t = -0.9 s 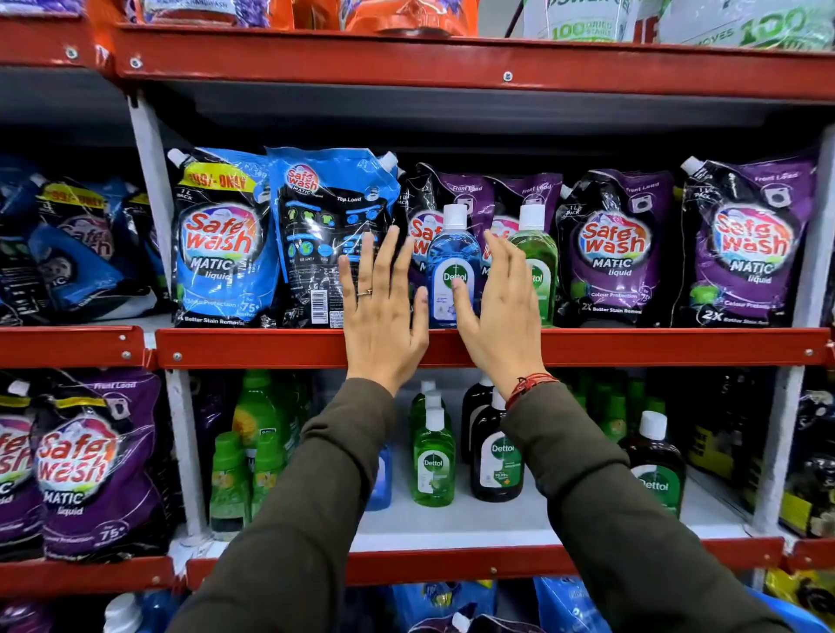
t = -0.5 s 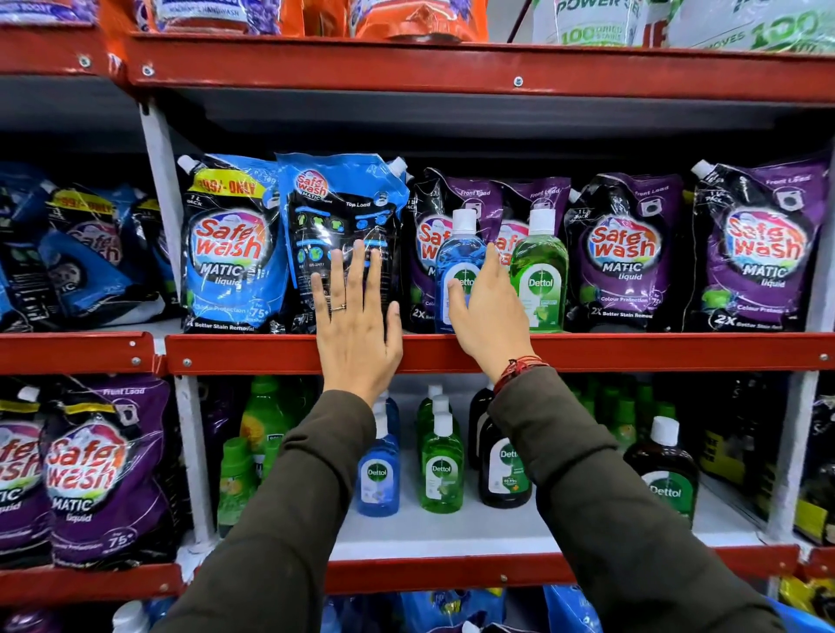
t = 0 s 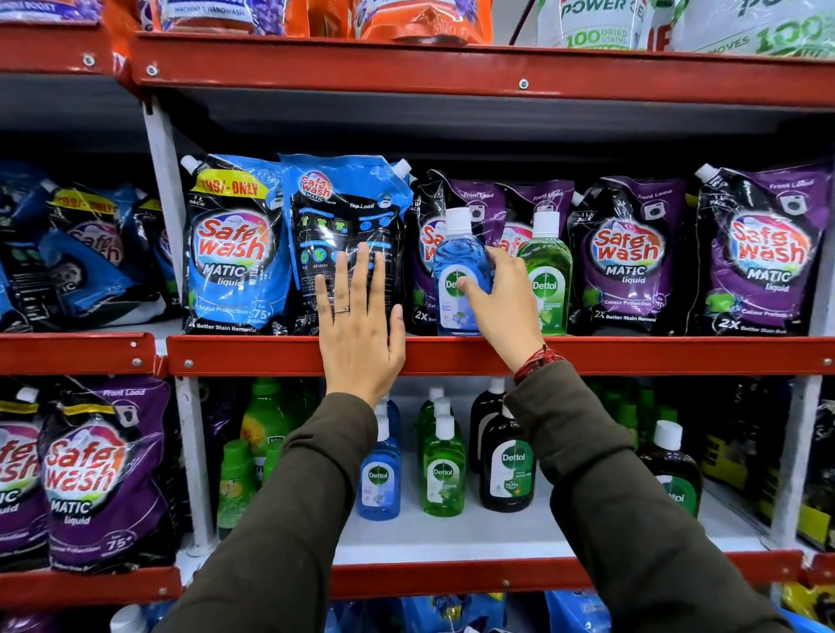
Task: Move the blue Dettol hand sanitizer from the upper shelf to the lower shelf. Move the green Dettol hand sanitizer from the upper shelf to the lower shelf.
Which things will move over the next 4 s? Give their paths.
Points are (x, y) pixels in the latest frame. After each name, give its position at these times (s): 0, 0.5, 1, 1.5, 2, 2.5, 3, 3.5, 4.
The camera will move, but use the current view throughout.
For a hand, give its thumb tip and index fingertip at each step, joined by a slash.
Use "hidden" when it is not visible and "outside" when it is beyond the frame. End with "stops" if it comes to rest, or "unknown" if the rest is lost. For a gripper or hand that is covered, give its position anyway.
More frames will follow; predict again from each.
blue Dettol bottle: (462, 275) (454, 267) (443, 370) (398, 489) (381, 496) stops
green Dettol bottle: (544, 277) (544, 277) (544, 277) (544, 277) (544, 277) (544, 277) (544, 277) (543, 277) (551, 262)
left hand: (392, 304)/(371, 254) (392, 315)/(371, 263) (372, 403)/(360, 350) (347, 541)/(337, 503) (348, 548)/(339, 513) (347, 549)/(332, 509) (424, 449)/(411, 400) (464, 365)/(439, 314) (468, 364)/(438, 316)
right hand: (462, 277)/(486, 246) (464, 256)/(472, 239) (452, 364)/(458, 331) (407, 488)/(413, 457) (393, 500)/(398, 472) (398, 506)/(408, 468) (492, 421)/(491, 398) (549, 282)/(566, 261) (558, 260)/(554, 252)

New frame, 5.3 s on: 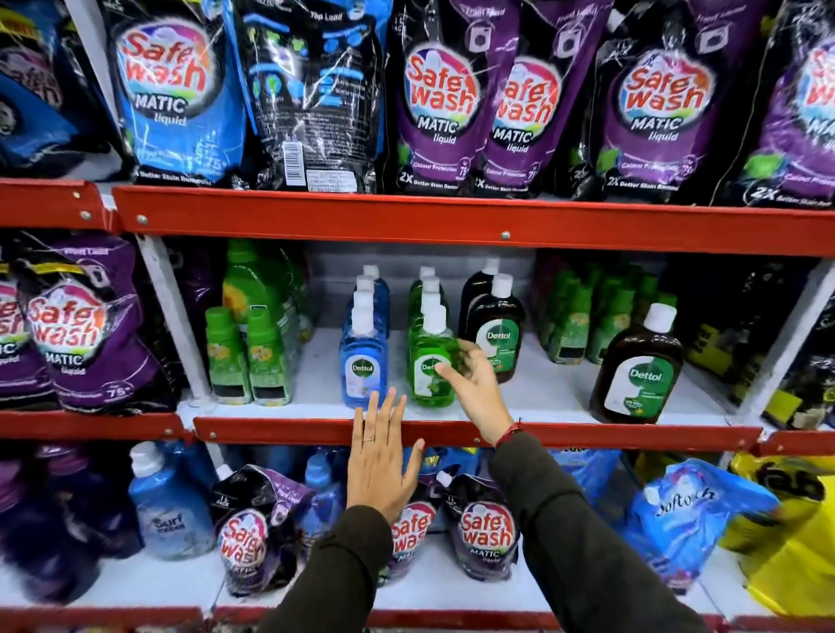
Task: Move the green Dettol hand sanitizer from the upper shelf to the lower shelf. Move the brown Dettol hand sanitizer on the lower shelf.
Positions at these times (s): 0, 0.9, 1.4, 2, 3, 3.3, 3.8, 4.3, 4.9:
brown Dettol bottle: (639, 369) (639, 369) (640, 370) (529, 350) (506, 355) stops
left hand: (418, 438)/(400, 394) (420, 437)/(402, 402) (419, 436)/(400, 405) (420, 437)/(401, 405) (514, 382)/(470, 364) (513, 386)/(470, 362) (435, 381)/(402, 360) (427, 389)/(406, 368) (344, 371)/(329, 355)
right hand: (439, 368)/(449, 347) (602, 339)/(624, 333) (618, 374)/(654, 358) (515, 357)/(542, 333) (538, 399)/(524, 377) (538, 399)/(530, 376) (470, 404)/(464, 377) (457, 412)/(451, 387) (398, 402)/(392, 374)

